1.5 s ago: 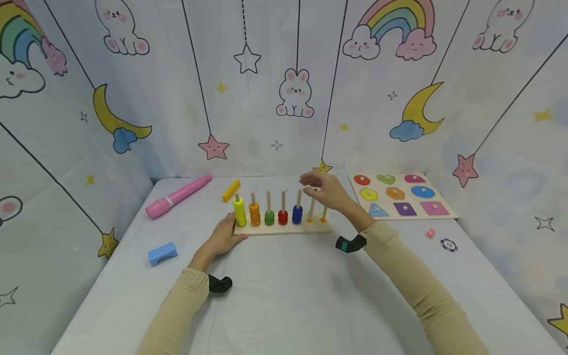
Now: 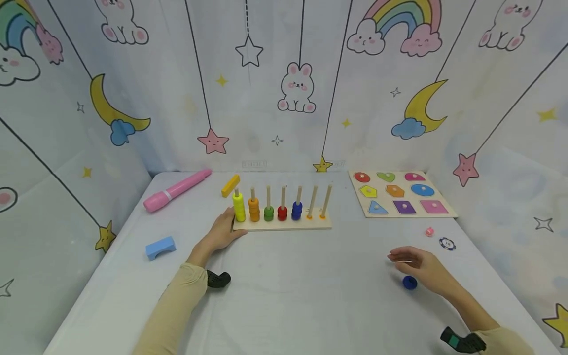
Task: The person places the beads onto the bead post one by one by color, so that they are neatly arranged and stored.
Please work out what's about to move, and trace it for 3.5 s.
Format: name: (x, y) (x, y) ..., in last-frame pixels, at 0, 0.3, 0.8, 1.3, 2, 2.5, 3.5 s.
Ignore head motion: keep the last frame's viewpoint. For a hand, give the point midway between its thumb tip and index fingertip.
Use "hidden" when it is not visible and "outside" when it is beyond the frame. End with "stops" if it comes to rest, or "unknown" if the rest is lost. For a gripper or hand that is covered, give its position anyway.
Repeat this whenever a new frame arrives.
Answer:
blue bead: (409, 283) (409, 283) (411, 286) (390, 255) (338, 194) (304, 183) (301, 184)
right hand: (395, 259) (401, 275) (411, 285) (392, 254) (338, 193) (304, 182) (297, 186)

